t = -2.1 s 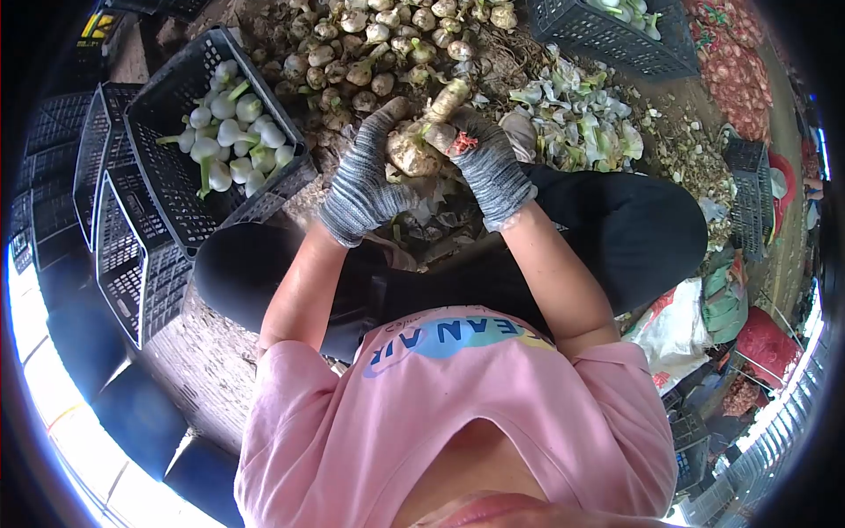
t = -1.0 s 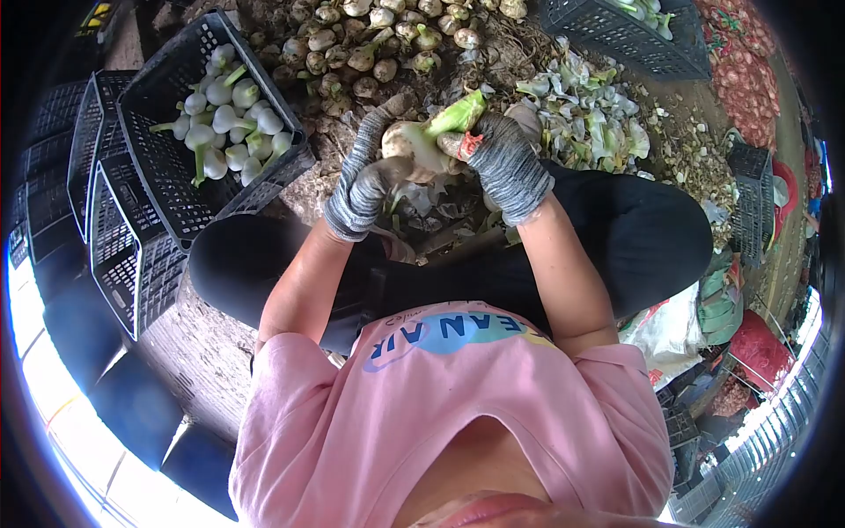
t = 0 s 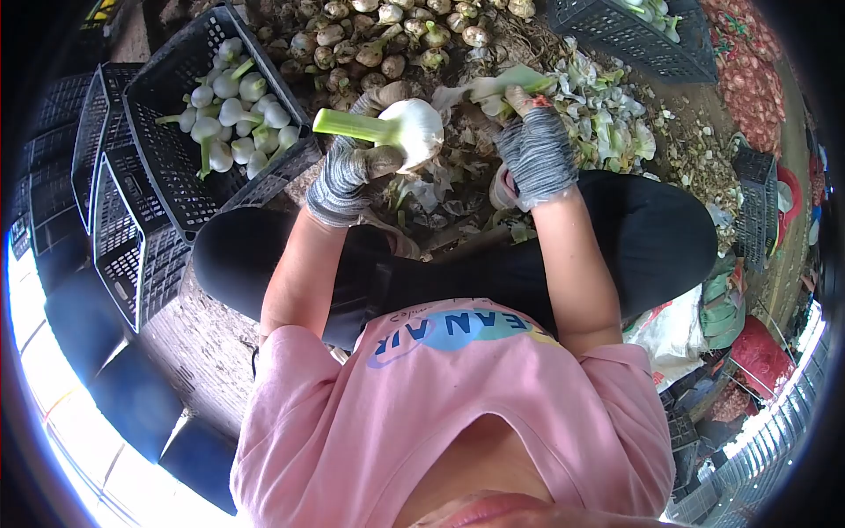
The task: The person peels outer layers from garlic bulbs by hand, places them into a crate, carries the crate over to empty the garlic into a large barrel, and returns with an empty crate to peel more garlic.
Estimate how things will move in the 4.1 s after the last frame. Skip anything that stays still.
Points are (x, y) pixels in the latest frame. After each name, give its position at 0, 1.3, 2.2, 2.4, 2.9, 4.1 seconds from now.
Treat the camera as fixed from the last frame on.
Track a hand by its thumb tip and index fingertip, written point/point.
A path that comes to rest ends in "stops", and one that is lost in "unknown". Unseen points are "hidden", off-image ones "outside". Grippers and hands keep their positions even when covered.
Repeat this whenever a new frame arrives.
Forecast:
garlic bulb with green stem: (407, 132) (424, 149) (396, 130) (413, 135) (414, 125) (420, 120)
left hand: (396, 158)/(409, 97) (379, 132)/(422, 127) (395, 155)/(398, 90) (425, 171)/(407, 101) (412, 154)/(411, 108) (396, 136)/(399, 96)
right hand: (515, 92)/(503, 83) (458, 144)/(456, 130) (510, 96)/(506, 83) (448, 149)/(452, 123) (457, 126)/(451, 125) (430, 146)/(451, 108)

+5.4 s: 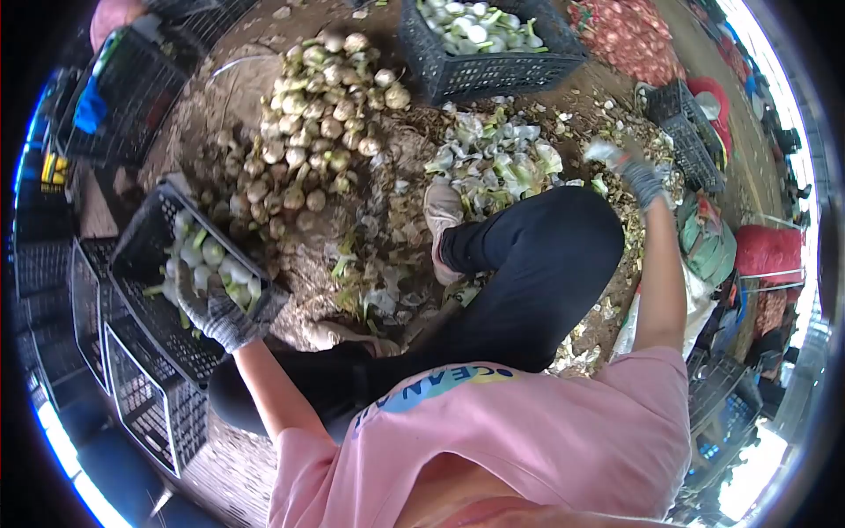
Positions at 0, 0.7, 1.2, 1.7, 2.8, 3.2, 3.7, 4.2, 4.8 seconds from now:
black plastic crate: (491, 46) (480, 25) (477, 29) (448, 34) hidden hidden hidden hidden hidden
batch of peeled garlic bulbs: (478, 26) (473, 19) (467, 28) (430, 28) hidden hidden hidden outside outside
left hand: (212, 270)/(182, 264) (422, 46)/(412, 34) (422, 37)/(407, 29) (356, 80)/(352, 76) unknown
right hand: (617, 151)/(623, 139) (559, 39)/(572, 33) (578, 29)/(576, 35) (597, 16)/(596, 21) unknown

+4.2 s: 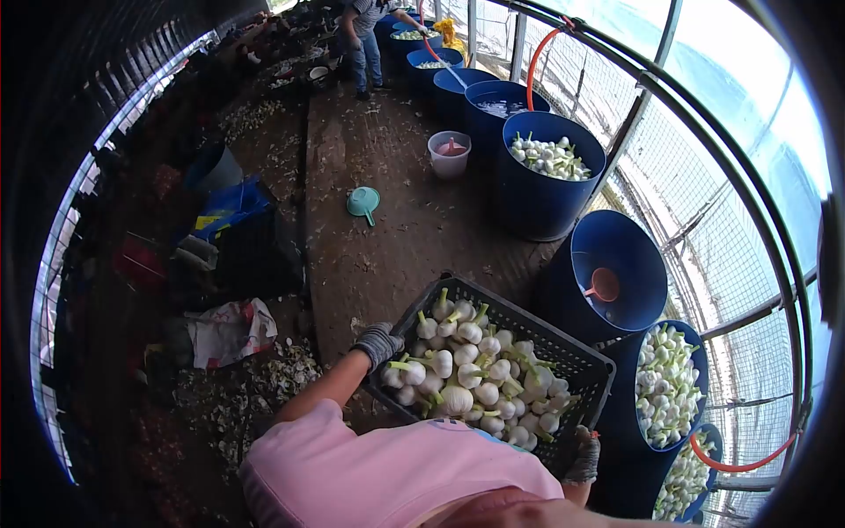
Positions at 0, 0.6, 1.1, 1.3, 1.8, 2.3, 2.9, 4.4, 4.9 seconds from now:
black plastic crate: (491, 372) (471, 389) (458, 368) (442, 371) (481, 371) (555, 375) (606, 347) (545, 181) (469, 255)
batch of peeled garlic bulbs: (478, 372) (470, 386) (470, 383) (476, 389) (518, 350) (550, 347) (578, 313) stops
left hand: (402, 345)/(393, 336) (403, 326)/(399, 319) (419, 309)/(417, 308) (431, 306)/(430, 302) (502, 250)/(489, 262) (554, 333)/(553, 318) (602, 293)/(585, 283) (522, 188)/(505, 177) (446, 168)/(440, 171)
right hand: (582, 429)/(581, 428) (559, 463)/(553, 463) (562, 446)/(554, 438) (571, 428)/(561, 422) (603, 434)/(592, 439) (623, 408)/(614, 420) (591, 474)/(586, 472) (572, 353)/(574, 349) (594, 335)/(594, 336)

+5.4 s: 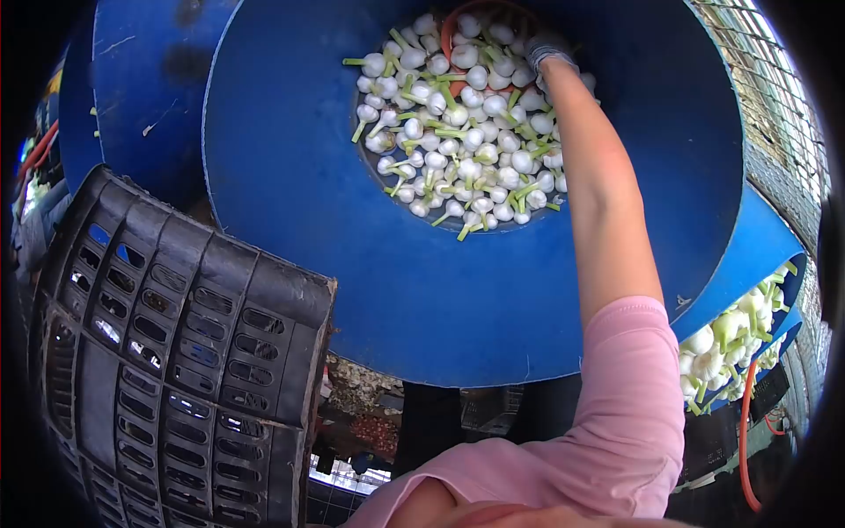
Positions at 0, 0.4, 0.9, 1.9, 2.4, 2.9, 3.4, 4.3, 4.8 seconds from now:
black plastic crate: (178, 363) (201, 341) (216, 378) (266, 427) outside (690, 505) (703, 463) stops
orange plastic strainer with handle: (486, 46) (496, 73) (533, 135) outside (552, 527) outside (666, 513) (702, 497) (716, 491)
left hand: (117, 426)/(118, 413) (117, 419)/(118, 407) (119, 473)/(120, 461) outside/(190, 523) outside unknown
right hand: (524, 28)/(533, 20) (527, 87)/(539, 70) unknown

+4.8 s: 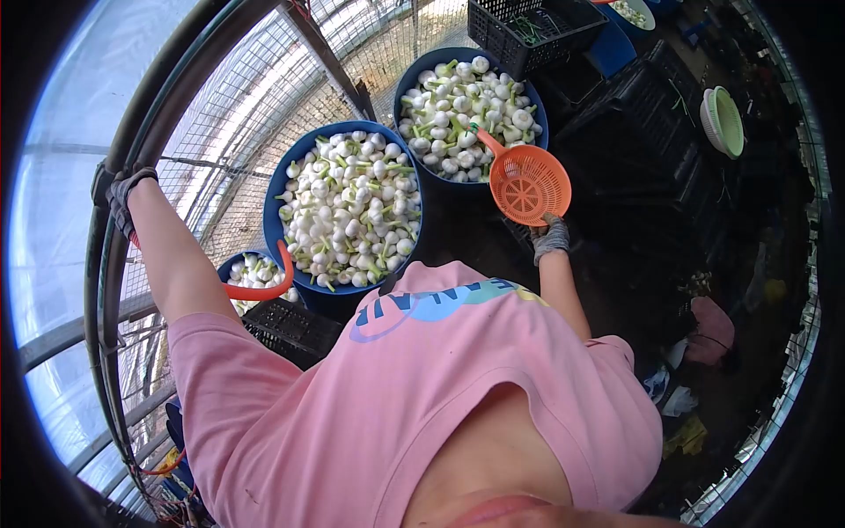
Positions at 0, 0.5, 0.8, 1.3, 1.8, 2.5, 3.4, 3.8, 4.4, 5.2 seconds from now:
orange plastic strainer with handle: (529, 185) (541, 187) (550, 182) (542, 121) (531, 109) (542, 59) (545, 94) (523, 95) (511, 105) (511, 105)
left hand: (117, 176)/(117, 175) (121, 174)/(124, 176) (120, 183)/(124, 183) (111, 183)/(114, 180) (117, 194)/(113, 194) (133, 176)/(145, 187) (279, 321)/(278, 323) (286, 348)/(285, 352) (400, 210)/(393, 195) (450, 96)/(442, 76)
right hand: (545, 212)/(551, 210) (552, 215)/(560, 213) (561, 203)/(566, 203) (560, 136)/(567, 135) (549, 121)/(555, 119) (560, 71)/(567, 71) (550, 108)/(555, 111) (539, 108)/(542, 110) (471, 134)/(482, 116) (451, 93)/(456, 80)

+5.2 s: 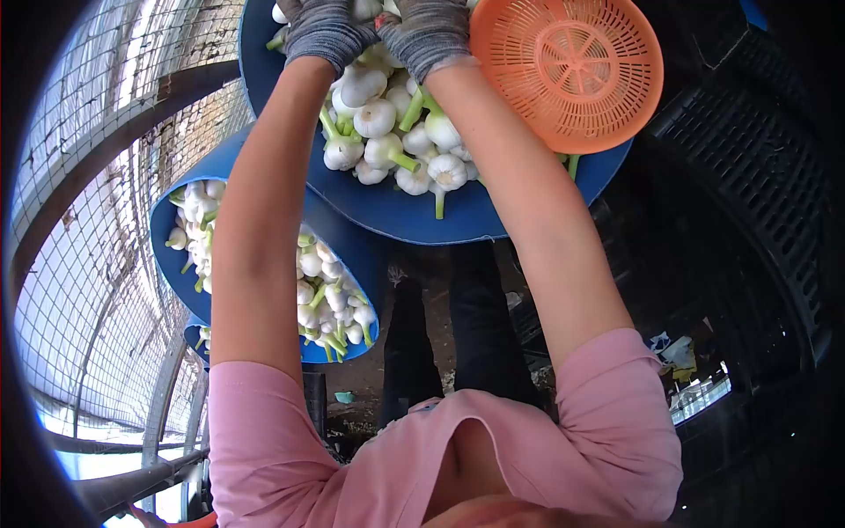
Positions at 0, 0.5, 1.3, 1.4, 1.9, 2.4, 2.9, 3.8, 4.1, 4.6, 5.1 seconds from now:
black plastic crate: (313, 403) (313, 403) (313, 403) (313, 403) (313, 403) (283, 403) (271, 387) (345, 466) (383, 465) (427, 483) (459, 481)
left hand: (384, 30)/outside (412, 182)/(403, 140) (346, 403)/(330, 386) (345, 422)/(331, 408) (386, 449)/(380, 445) (439, 452)/(438, 447) (485, 428)/(487, 423) (481, 453)/(479, 449) (470, 454)/(468, 449) (505, 451)/(505, 448) (495, 444)/(494, 443)
right hand: (385, 22)/outside (464, 176)/(470, 146) (331, 281)/(314, 250) (331, 335)/(320, 313) (326, 456)/(315, 446) (338, 463)/(318, 456) (312, 446)/(306, 441) (351, 493)/(350, 492) (376, 479)/(374, 478) (415, 489)/(413, 488) (442, 478)/(441, 476)

